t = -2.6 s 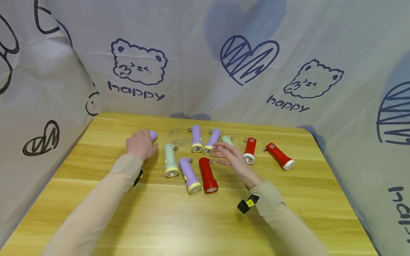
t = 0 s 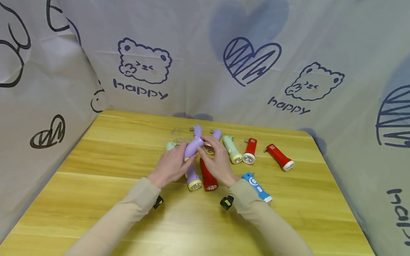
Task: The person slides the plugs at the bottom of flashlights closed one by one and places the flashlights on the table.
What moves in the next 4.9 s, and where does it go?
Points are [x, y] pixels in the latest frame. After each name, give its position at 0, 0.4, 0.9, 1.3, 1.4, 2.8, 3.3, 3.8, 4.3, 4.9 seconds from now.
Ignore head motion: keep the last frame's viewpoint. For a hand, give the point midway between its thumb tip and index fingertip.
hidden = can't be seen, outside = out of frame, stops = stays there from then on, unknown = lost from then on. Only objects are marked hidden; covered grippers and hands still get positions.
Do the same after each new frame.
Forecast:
purple flashlight: [192, 150] [195, 149] [196, 148] [196, 147] [196, 147] [197, 148] [198, 151] [190, 149] [168, 135] [147, 132]
left hand: [192, 151] [195, 151] [194, 149] [194, 149] [194, 149] [196, 149] [197, 152] [191, 150] [170, 135] [150, 131]
right hand: [198, 142] [200, 141] [199, 139] [199, 139] [199, 139] [203, 142] [204, 145] [209, 148] [216, 150] [209, 155]

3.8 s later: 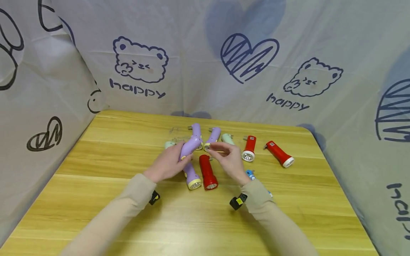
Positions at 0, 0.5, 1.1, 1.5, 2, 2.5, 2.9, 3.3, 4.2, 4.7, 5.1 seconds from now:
purple flashlight: [189, 148] [166, 134] [145, 132] [140, 131] [138, 135] [137, 136] [137, 131] [137, 132] stops
pale green flashlight: [169, 146] [169, 146] [169, 146] [169, 146] [169, 146] [169, 146] [169, 146] [169, 146] [169, 146] [174, 158] [174, 157]
left hand: [190, 150] [168, 135] [148, 131] [143, 131] [140, 133] [137, 138] [138, 134] [138, 135] [164, 131] [170, 145] [172, 155]
right hand: [208, 147] [215, 149] [208, 153] [206, 155] [204, 157] [201, 161] [201, 163] [201, 164] [211, 147] [207, 152] [205, 155]

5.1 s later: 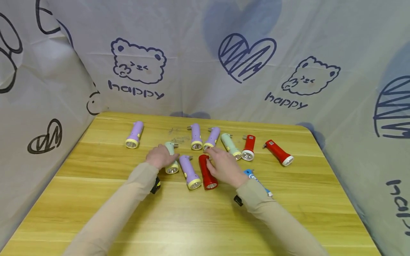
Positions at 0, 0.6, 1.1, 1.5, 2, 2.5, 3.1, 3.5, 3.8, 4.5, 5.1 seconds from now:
pale green flashlight: [171, 158] [169, 160] [167, 160] [170, 155] [177, 153] [183, 155] [188, 156] [188, 156] [187, 157] [189, 154] [190, 155]
left hand: [172, 155] [172, 162] [169, 163] [172, 157] [179, 153] [185, 154] [189, 154] stops
right hand: [204, 155] [202, 158] [201, 159] [202, 156] [204, 148] [203, 140] [196, 144] stops

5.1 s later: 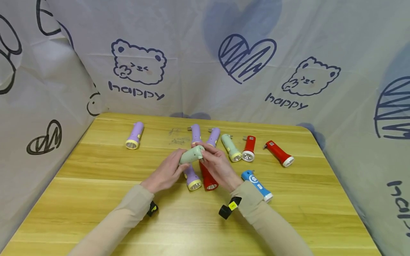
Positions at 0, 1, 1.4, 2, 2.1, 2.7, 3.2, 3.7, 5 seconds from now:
pale green flashlight: [190, 156] [192, 156] [192, 156] [192, 157] [192, 157] [193, 156] [194, 155] [191, 156] [167, 136]
left hand: [190, 157] [190, 157] [190, 157] [190, 158] [191, 158] [191, 157] [192, 157] [191, 159] [168, 142]
right hand: [197, 145] [202, 145] [201, 146] [199, 147] [200, 147] [203, 145] [204, 144] [201, 143] [207, 150]

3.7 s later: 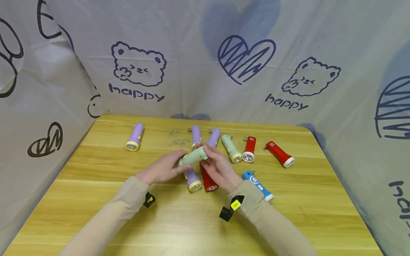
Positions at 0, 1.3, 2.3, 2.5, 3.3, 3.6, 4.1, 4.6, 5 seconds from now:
pale green flashlight: [192, 157] [168, 138] [160, 138] stops
left hand: [191, 160] [168, 143] [162, 141] [162, 143] [160, 140] [161, 140] [161, 139] [160, 137] [166, 135]
right hand: [201, 144] [207, 151] [205, 154] [205, 155] [203, 157] [202, 157] [200, 158] [207, 155] [206, 146]

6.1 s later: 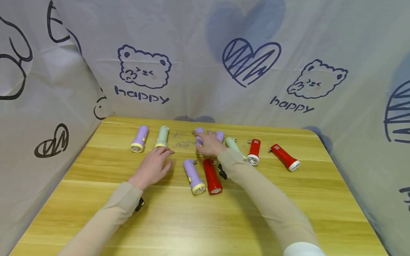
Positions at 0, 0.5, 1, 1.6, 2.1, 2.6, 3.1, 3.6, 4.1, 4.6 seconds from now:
purple flashlight: [200, 140] [200, 139] [199, 140] [199, 138] [205, 137] [210, 146] [210, 157] [213, 156] stops
left hand: [174, 155] [173, 155] [174, 155] [175, 153] [178, 152] [182, 146] [193, 145] [196, 148] [200, 148] [200, 149]
right hand: [195, 140] [193, 141] [191, 143] [192, 139] [204, 130] [210, 141] [209, 154] [211, 157] stops

